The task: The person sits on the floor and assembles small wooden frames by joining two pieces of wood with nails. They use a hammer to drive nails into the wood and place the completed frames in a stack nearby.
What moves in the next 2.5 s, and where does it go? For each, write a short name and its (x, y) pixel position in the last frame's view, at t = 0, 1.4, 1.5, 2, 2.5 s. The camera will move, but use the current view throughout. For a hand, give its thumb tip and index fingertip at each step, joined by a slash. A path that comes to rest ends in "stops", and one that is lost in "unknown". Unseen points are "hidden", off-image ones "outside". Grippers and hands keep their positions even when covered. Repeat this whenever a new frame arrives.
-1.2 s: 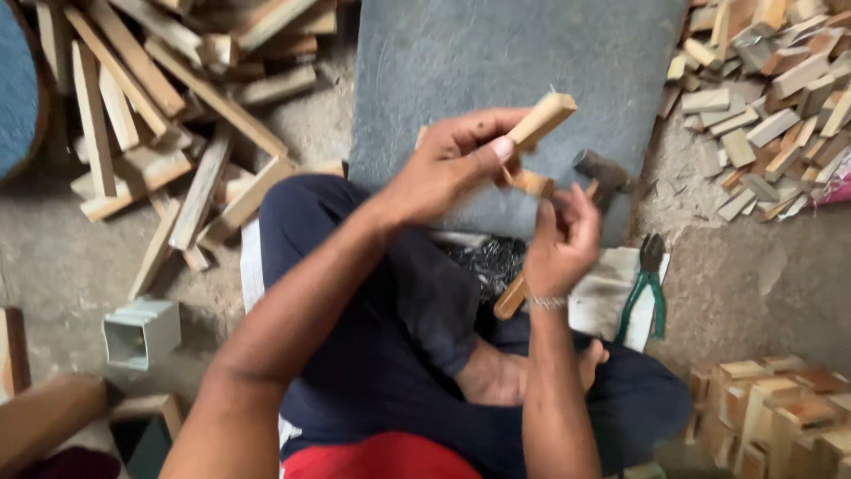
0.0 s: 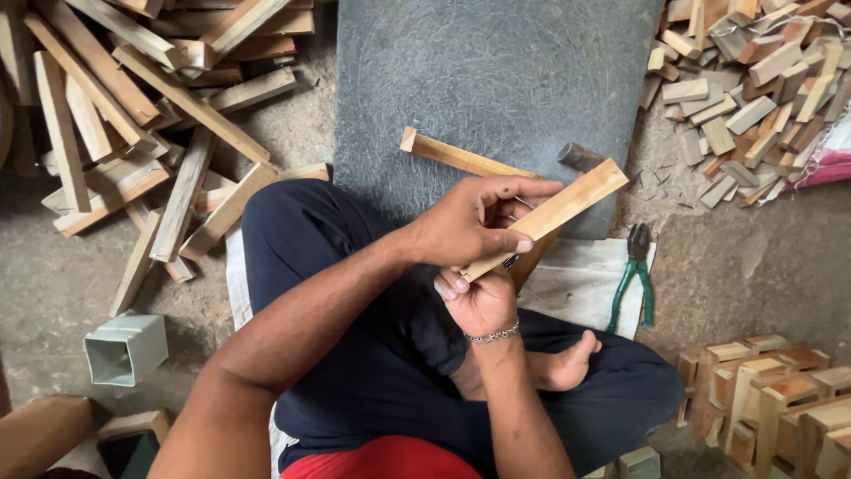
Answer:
plain light wooden strip: (545, 220) (457, 152) (462, 153) (456, 161) (465, 166)
left hand: (527, 245)/(560, 185) (488, 175)/(513, 152) (491, 179)/(514, 153) (510, 191)/(522, 166) (511, 193)/(524, 166)
right hand: (486, 251)/(472, 257) (516, 189)/(529, 157) (519, 191)/(532, 159) (505, 191)/(521, 159) (501, 193)/(520, 163)

